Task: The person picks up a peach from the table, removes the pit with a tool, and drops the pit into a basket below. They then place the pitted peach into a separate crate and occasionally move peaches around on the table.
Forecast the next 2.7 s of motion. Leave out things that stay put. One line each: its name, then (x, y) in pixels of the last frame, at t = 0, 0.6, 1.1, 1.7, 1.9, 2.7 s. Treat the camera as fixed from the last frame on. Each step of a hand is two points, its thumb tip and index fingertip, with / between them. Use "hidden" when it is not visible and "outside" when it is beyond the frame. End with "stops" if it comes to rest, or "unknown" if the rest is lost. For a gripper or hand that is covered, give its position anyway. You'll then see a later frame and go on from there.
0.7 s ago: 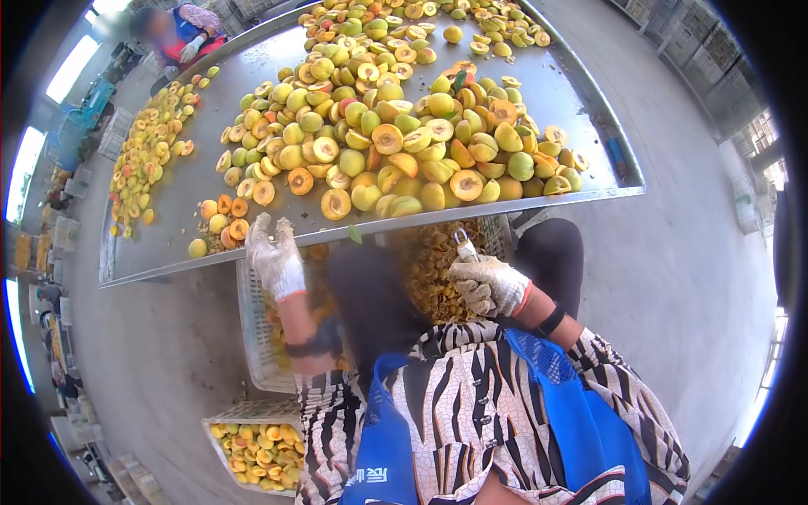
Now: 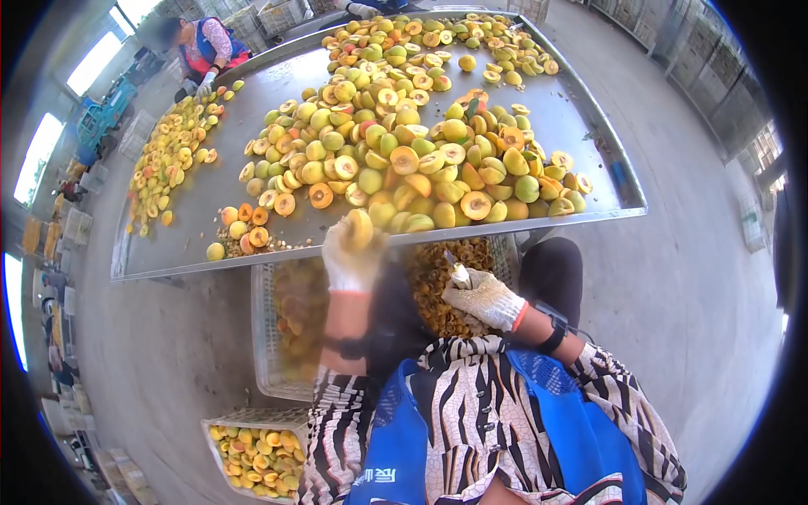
yellow peach half: (359, 230) (435, 264) (447, 272) (450, 277) (454, 277) (287, 273)
metal pitting tool: (457, 270) (453, 278) (463, 291) (453, 296) (455, 297) (469, 264)
left hand: (343, 223)/(358, 214) (420, 243)/(432, 237) (429, 245)/(448, 244) (447, 246)/(458, 255) (451, 245)/(466, 257) (337, 225)/(320, 214)
right hand: (443, 293)/(447, 293) (452, 288)/(450, 282) (451, 312)/(448, 308) (438, 312)/(441, 313) (458, 317)/(459, 324) (455, 281)/(461, 284)

